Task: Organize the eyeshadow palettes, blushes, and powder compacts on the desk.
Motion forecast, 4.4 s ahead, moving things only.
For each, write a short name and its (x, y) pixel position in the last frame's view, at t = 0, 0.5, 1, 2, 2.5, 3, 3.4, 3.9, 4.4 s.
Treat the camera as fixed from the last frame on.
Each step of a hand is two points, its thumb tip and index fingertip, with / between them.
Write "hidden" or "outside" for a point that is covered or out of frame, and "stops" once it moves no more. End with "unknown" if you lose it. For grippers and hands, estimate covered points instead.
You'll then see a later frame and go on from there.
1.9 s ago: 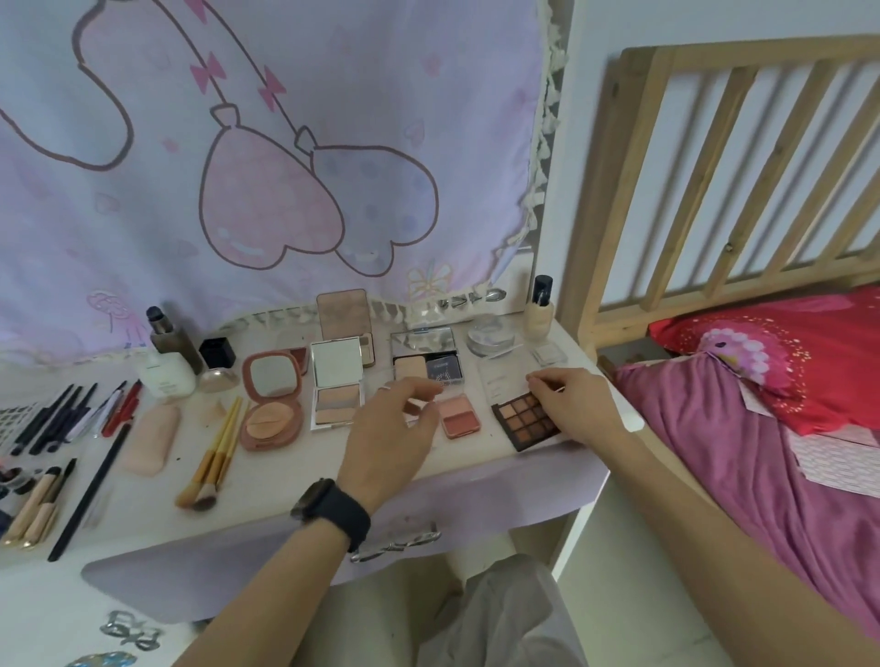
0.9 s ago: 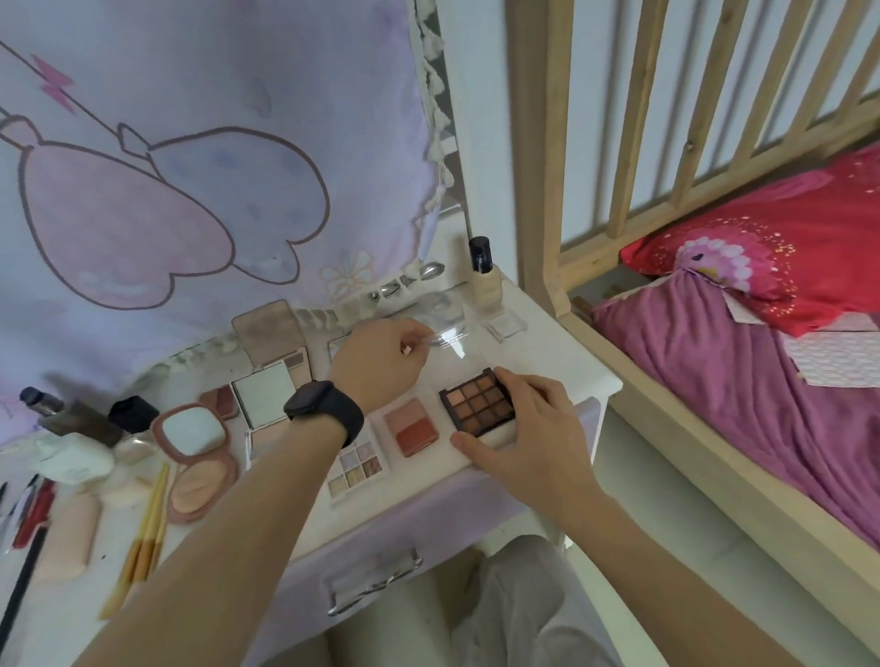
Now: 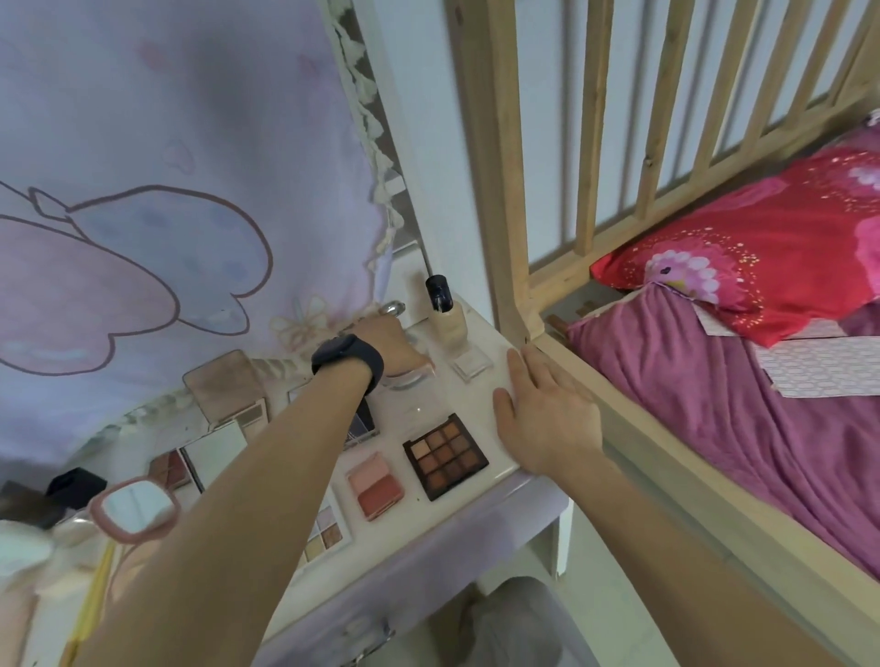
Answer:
round clear loose powder jar: (410, 369) (367, 341) (275, 570) outside outside outside outside outside outside
round white powder jar lid: (410, 358) (365, 327) (271, 553) outside outside outside outside outside outside
left hand: (433, 362)/(403, 342) (392, 327)/(373, 302) (323, 593)/(244, 500) outside outside outside outside outside outside
right hand: (501, 382)/(515, 343) (505, 386)/(518, 349) (350, 525)/(332, 525) outside outside outside outside outside outside

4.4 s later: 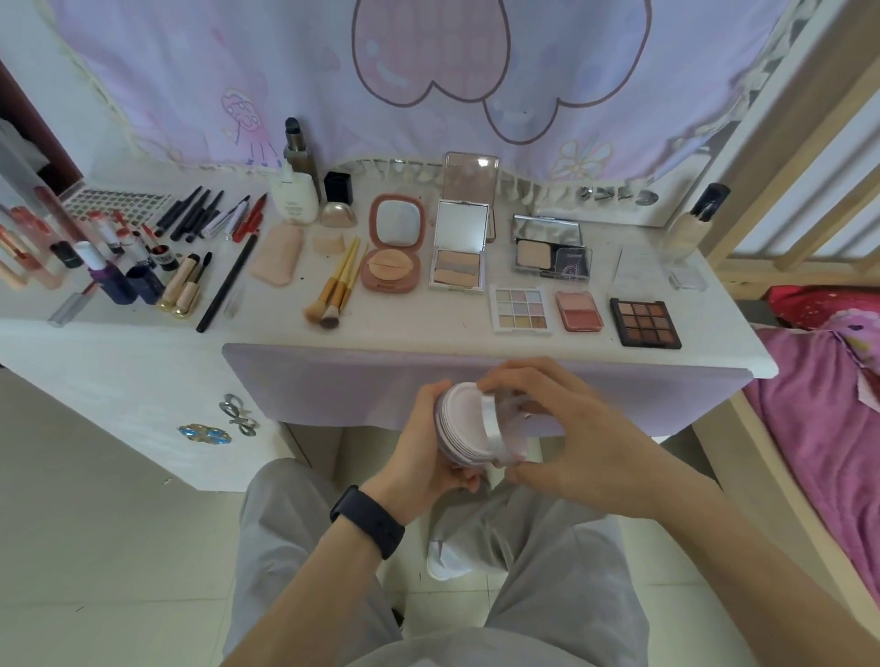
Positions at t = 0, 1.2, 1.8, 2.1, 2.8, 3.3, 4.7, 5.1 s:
round clear loose powder jar: (463, 424) (565, 252) (624, 208) (631, 228) (618, 240) (623, 233) (613, 237) (613, 237)
round white powder jar lid: (507, 426) (713, 337) (751, 290) (747, 291) (744, 292) (748, 287) (710, 322) (710, 322)
small clear square compact with white powder: (686, 279) (686, 279) (686, 279) (686, 279) (686, 279) (686, 279) (691, 277) (732, 271)
left hand: (452, 380)/(493, 420) (607, 304)/(581, 229) (631, 238)/(630, 188) (641, 248)/(628, 216) (624, 252)/(622, 217) (619, 226)/(623, 205) (490, 327)/(474, 290) (482, 331)/(465, 310)
right hand: (507, 471)/(482, 391) (683, 370)/(717, 292) (705, 298)/(792, 269) (700, 302)/(778, 274) (700, 301)/(771, 277) (706, 298)/(770, 274) (683, 272)/(711, 288) (733, 263)/(746, 261)

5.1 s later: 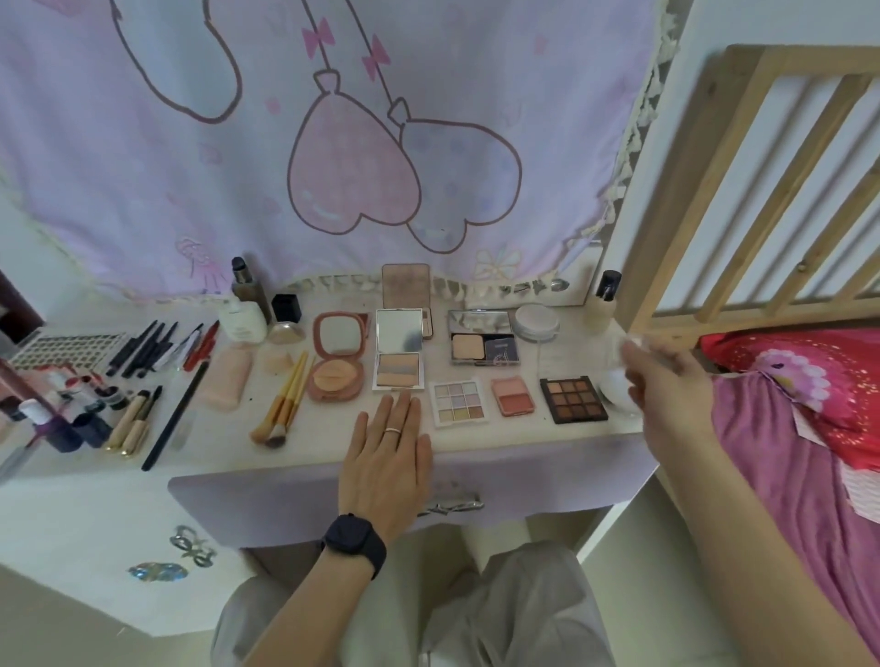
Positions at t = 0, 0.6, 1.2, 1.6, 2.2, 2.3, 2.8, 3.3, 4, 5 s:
small clear square compact with white powder: (628, 349) (499, 497) (465, 510) (467, 518) (460, 522) (459, 522) (467, 482) (559, 403) (637, 340) (603, 360)
left hand: (421, 433)/(409, 410) (456, 495)/(448, 441) (468, 537)/(464, 488) (454, 524)/(442, 526) (464, 548)/(463, 515) (458, 543)/(461, 512) (442, 495)/(455, 481) (540, 424)/(542, 408) (599, 312)/(594, 295) (602, 322)/(586, 313)
right hand: (625, 344)/(637, 340) (506, 496)/(500, 479) (455, 516)/(467, 497) (464, 551)/(464, 490) (470, 535)/(463, 497) (472, 528)/(461, 492) (511, 477)/(496, 471) (591, 413)/(578, 409) (657, 331)/(649, 330) (615, 345)/(606, 341)

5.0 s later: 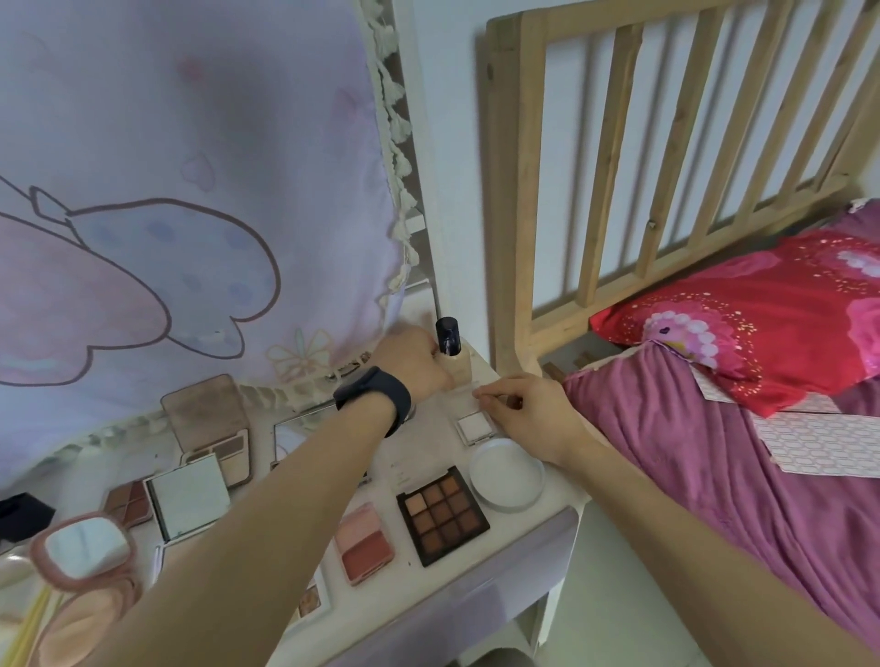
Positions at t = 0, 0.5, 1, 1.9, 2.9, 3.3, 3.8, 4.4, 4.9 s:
beige foundation bottle: (455, 369) (449, 360) (401, 377) outside outside outside outside outside outside
black foundation cap with applicator wand: (448, 336) (440, 330) (388, 331) outside outside outside outside outside outside
left hand: (456, 381)/(433, 377) (459, 361)/(427, 371) (418, 376)/(399, 377) outside outside outside outside outside outside
right hand: (484, 398)/(474, 393) (482, 396)/(474, 394) (505, 363)/(498, 368) outside outside outside outside outside outside

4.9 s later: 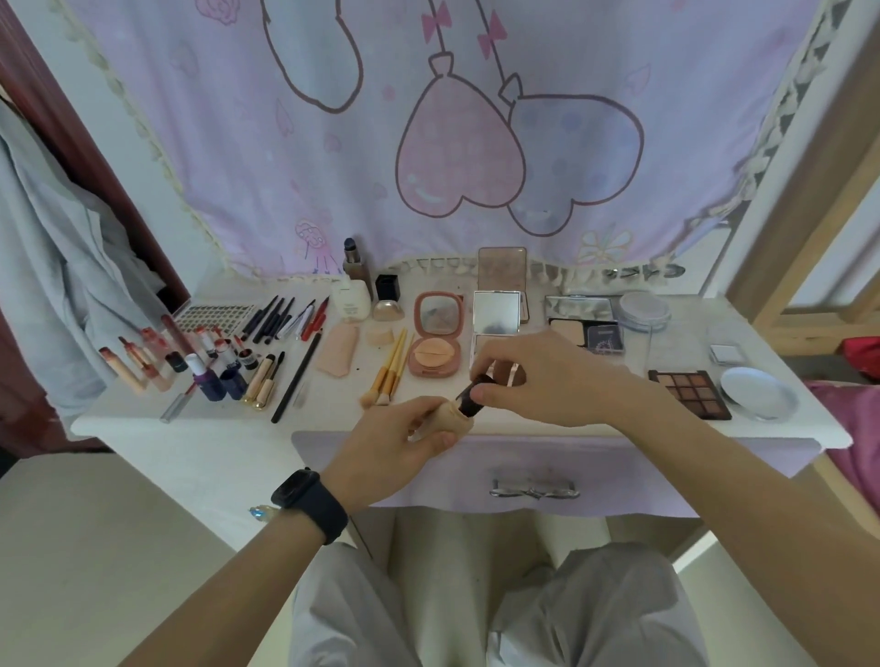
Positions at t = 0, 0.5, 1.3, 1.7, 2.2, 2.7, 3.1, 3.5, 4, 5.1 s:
beige foundation bottle: (443, 422) (436, 447) (425, 469) (367, 445) (309, 377) (315, 380) (312, 381) (306, 378) stops
black foundation cap with applicator wand: (474, 396) (463, 419) (456, 438) (449, 393) (415, 365) (424, 372) (426, 374) (426, 375) (397, 374) (351, 391)
left hand: (456, 431)/(455, 405) (445, 457)/(446, 427) (430, 479)/(436, 450) (372, 453)/(374, 425) (316, 379)/(309, 366) (316, 383)/(315, 359) (319, 386)/(290, 355) (320, 376)/(296, 369) (314, 386)/(279, 364) (313, 384)/(290, 365)
right hand: (471, 391)/(474, 387) (462, 423)/(455, 403) (457, 440)/(452, 426) (457, 397)/(450, 381) (422, 375)/(414, 369) (428, 385)/(425, 376) (430, 387)/(421, 372) (433, 388)/(420, 378) (397, 385)/(399, 369) (348, 399)/(364, 392)

